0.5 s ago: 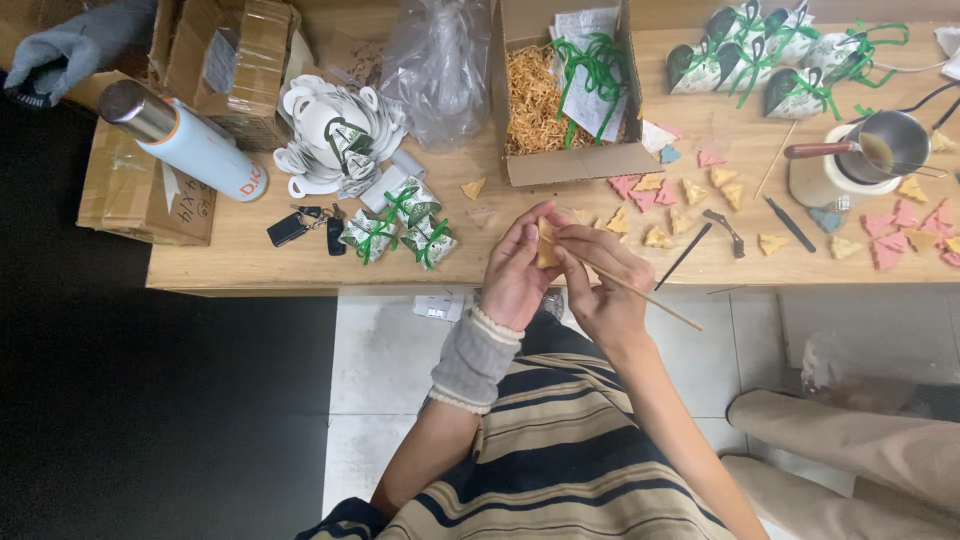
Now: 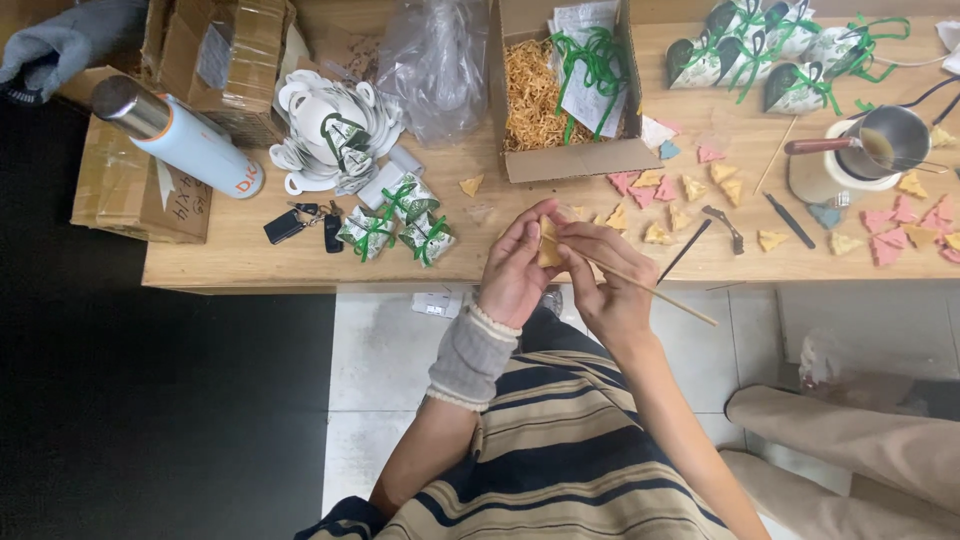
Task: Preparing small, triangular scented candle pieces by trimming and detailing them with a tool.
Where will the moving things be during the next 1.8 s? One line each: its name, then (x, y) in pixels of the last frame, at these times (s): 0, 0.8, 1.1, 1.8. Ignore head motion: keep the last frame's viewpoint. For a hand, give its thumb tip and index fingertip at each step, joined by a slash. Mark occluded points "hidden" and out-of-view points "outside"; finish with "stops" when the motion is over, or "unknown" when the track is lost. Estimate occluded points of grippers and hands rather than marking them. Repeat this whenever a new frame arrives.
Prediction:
right hand: (566, 246)/(565, 236) (572, 248)/(570, 238) (565, 256)/(564, 248) (559, 263)/(561, 258)

